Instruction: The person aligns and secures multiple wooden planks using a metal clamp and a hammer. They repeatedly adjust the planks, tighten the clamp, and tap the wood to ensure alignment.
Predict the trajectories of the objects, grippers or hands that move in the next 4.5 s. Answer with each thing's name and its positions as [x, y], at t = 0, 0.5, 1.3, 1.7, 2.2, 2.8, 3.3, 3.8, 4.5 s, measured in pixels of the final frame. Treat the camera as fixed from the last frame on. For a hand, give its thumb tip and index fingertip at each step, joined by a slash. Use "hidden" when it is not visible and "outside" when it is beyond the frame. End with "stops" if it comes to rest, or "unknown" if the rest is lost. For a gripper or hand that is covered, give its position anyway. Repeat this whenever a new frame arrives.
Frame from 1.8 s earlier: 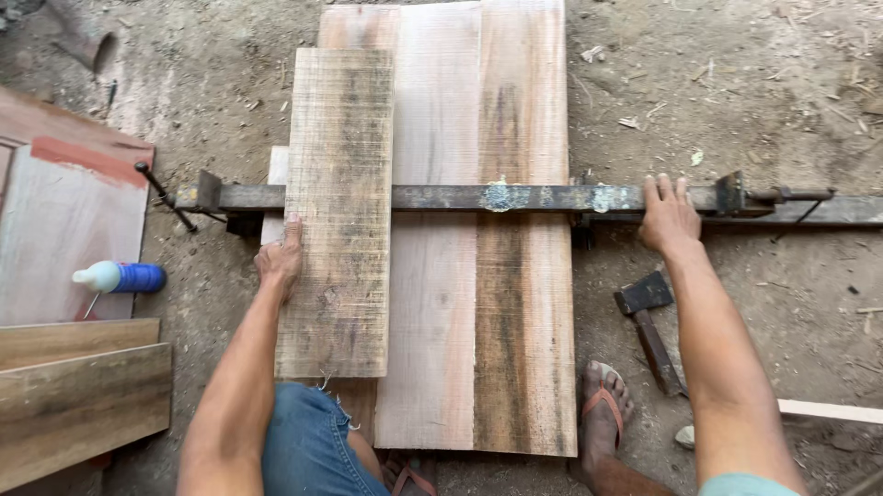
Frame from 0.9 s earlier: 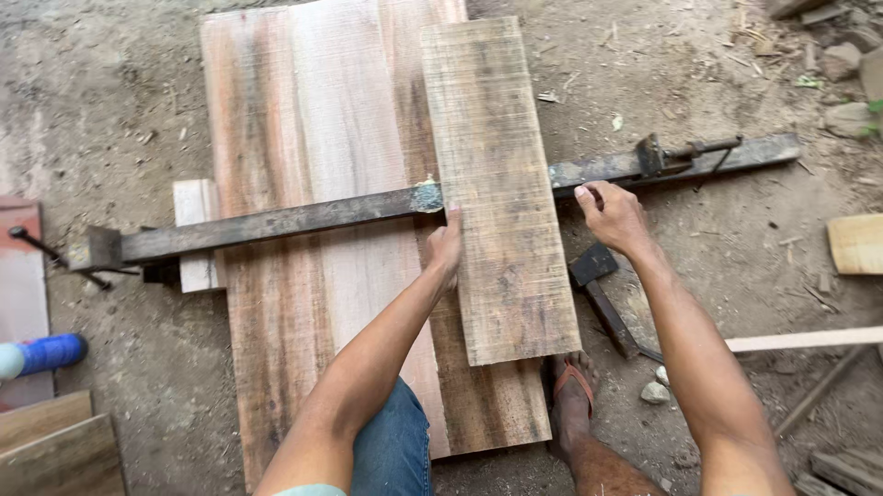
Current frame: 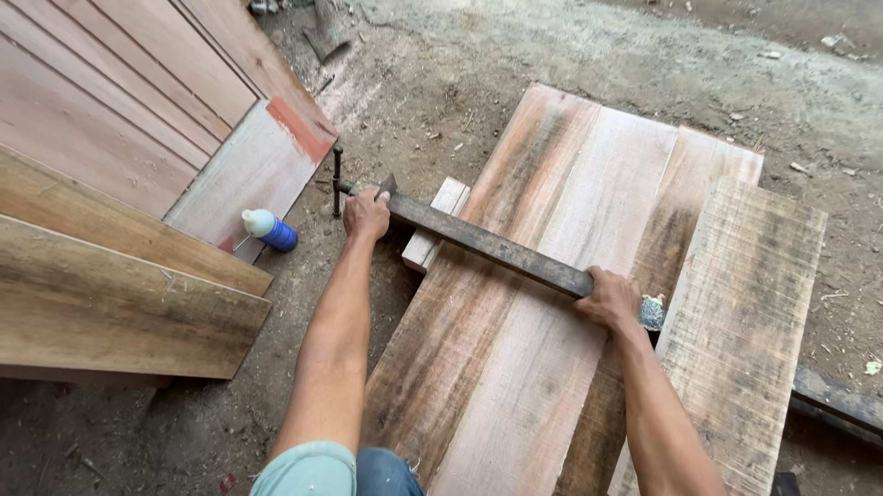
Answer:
short rough-sawn grey plank: [734, 344] [734, 344] [734, 344] [734, 344] [734, 344] [734, 344] [734, 344] [699, 399] [744, 425]
long metal bar clamp: [621, 300] [626, 335] [623, 330] [610, 331] [583, 325] [558, 329] [564, 342] [561, 310] [561, 310]
left hand: [393, 188]/[384, 185] [487, 270]/[484, 258] [498, 308]/[489, 258] [513, 308]/[513, 267] [479, 298]/[485, 259] [452, 301]/[453, 280] [464, 319]/[458, 280] [605, 432]/[583, 416] outside/[645, 440]
right hand: [570, 303]/[583, 271] [562, 337]/[581, 307] outside unknown

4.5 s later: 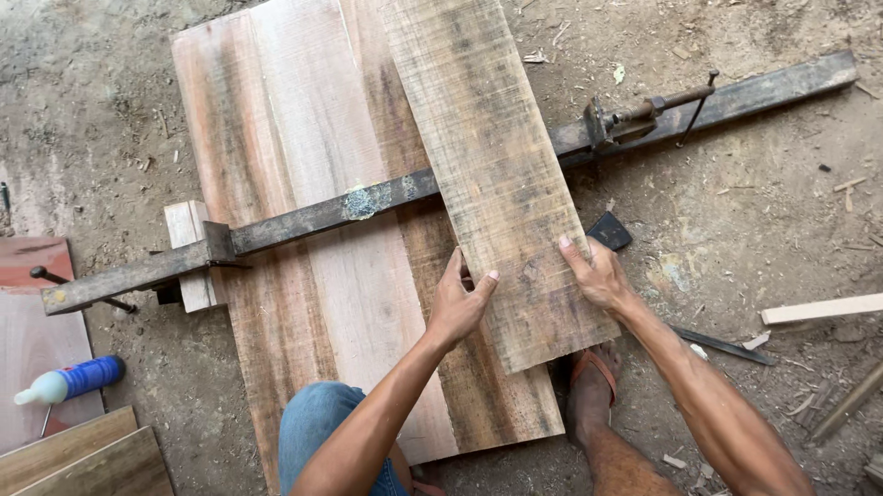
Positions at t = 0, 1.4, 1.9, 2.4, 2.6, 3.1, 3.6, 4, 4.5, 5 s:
short rough-sawn grey plank: [494, 172] [307, 201] stops
pale plank with cracked end: hidden outside outside outside outside outside outside outside outside [132, 316]
left hand: [496, 277]/[460, 246] outside outside outside outside outside outside outside outside outside/[7, 456]

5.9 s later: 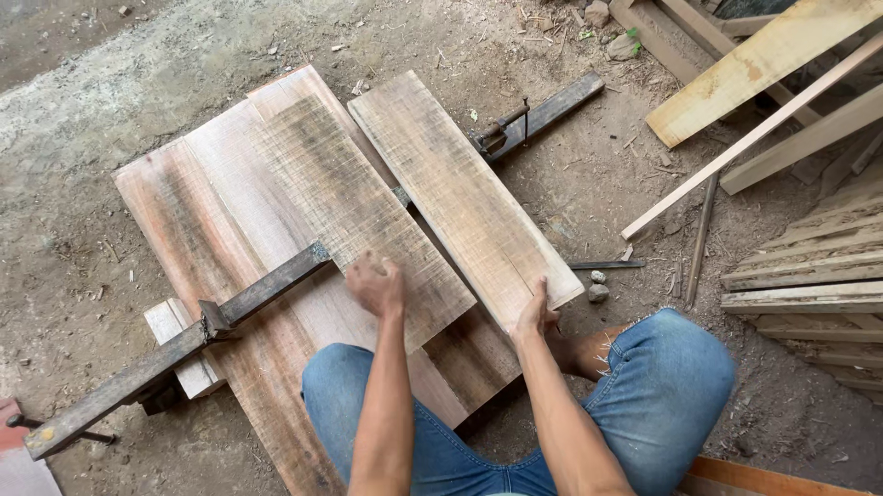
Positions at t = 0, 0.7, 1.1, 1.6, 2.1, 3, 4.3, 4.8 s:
short rough-sawn grey plank: [359, 220] [364, 224] [371, 218] [370, 219] [367, 215] [389, 203] stops
pale plank with cracked end: [459, 197] [456, 191] [463, 184] [466, 193] [470, 181] [458, 164] stops
long metal bar clamp: [315, 256] [315, 256] [315, 256] [315, 256] [315, 256] [315, 256] [445, 120] [394, 112]
left hand: [388, 261]/[372, 253] [374, 269]/[345, 273] [379, 266]/[355, 267] [379, 269]/[351, 261] [386, 258]/[350, 258] [373, 230]/[338, 229] [385, 237]/[353, 232] [372, 232]/[341, 230]
right hand: [543, 275]/[557, 315] [546, 269]/[546, 300] [568, 253]/[563, 275] [555, 264]/[565, 291] [561, 246]/[565, 272] [497, 116]/[506, 115] [507, 110]/[519, 116] [494, 111]/[510, 114]

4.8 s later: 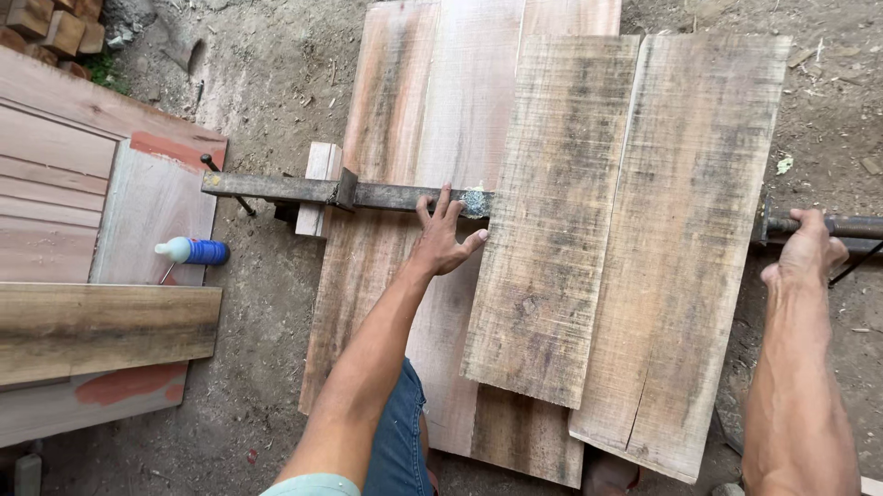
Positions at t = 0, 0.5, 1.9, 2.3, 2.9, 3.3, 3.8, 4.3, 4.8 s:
short rough-sawn grey plank: [555, 214] [555, 214] [555, 214] [555, 214] [555, 214] [555, 214] [555, 214] [459, 190] [475, 186]
pale plank with cracked end: [679, 248] [679, 248] [679, 248] [679, 248] [679, 248] [679, 248] [679, 248] [573, 235] [589, 222]
long metal bar clamp: [472, 204] [461, 197] [465, 198] [423, 186] [408, 195] [392, 194] [388, 194] [387, 170] [387, 170]
left hand: [487, 238]/[463, 208] [372, 189]/[354, 169] [362, 196]/[377, 177] [328, 185]/[350, 162] [343, 208]/[340, 173] [349, 200]/[337, 174] [348, 217]/[337, 204] [429, 233]/[417, 249] [435, 230]/[424, 239]
right hand: [796, 205]/[823, 224] [776, 182]/[766, 188] [745, 200]/[757, 209] [723, 182]/[739, 193] [701, 188]/[692, 207] [684, 192]/[683, 216] [682, 197]/[671, 212] [597, 294]/[595, 314] [605, 278]/[606, 298]

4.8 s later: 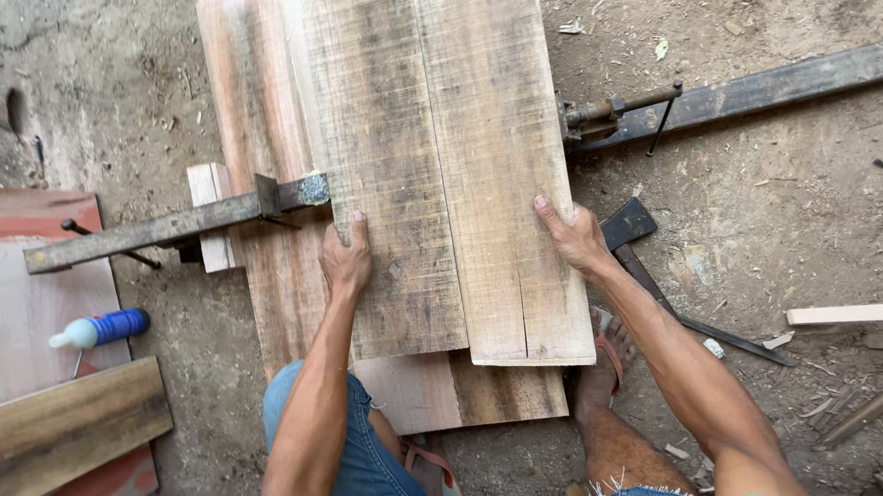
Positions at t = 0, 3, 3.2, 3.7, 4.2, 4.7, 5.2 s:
short rough-sawn grey plank: [386, 158] [296, 176] stops
pale plank with cracked end: [504, 158] [428, 164] stops
tan plank with dark stain: [80, 424] outside outside [5, 454] [1, 487] outside outside
left hand: [359, 216]/[353, 229] outside outside outside outside outside outside

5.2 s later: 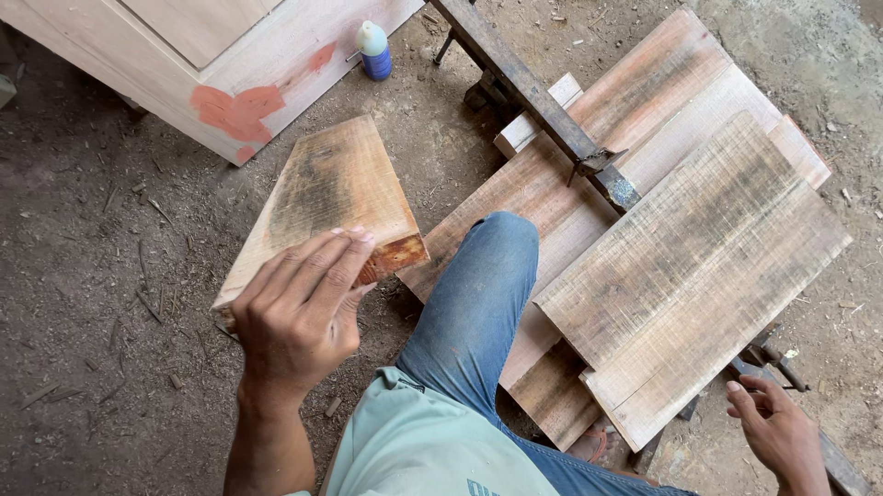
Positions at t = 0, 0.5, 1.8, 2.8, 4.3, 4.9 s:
tan plank with dark stain: [324, 207] [244, 205] [296, 142] [417, 171] [431, 154] [423, 196]
left hand: [342, 268]/[360, 238] [162, 289]/[101, 257] [147, 174]/[122, 132] [346, 168]/[400, 126] [385, 152]/[364, 133] [359, 188]/[369, 161]
right hand: [734, 389]/[745, 386] [723, 400]/[738, 393] [720, 404]/[733, 395] [733, 460]/[749, 453] [726, 475]/[742, 466] [722, 405]/[714, 394]

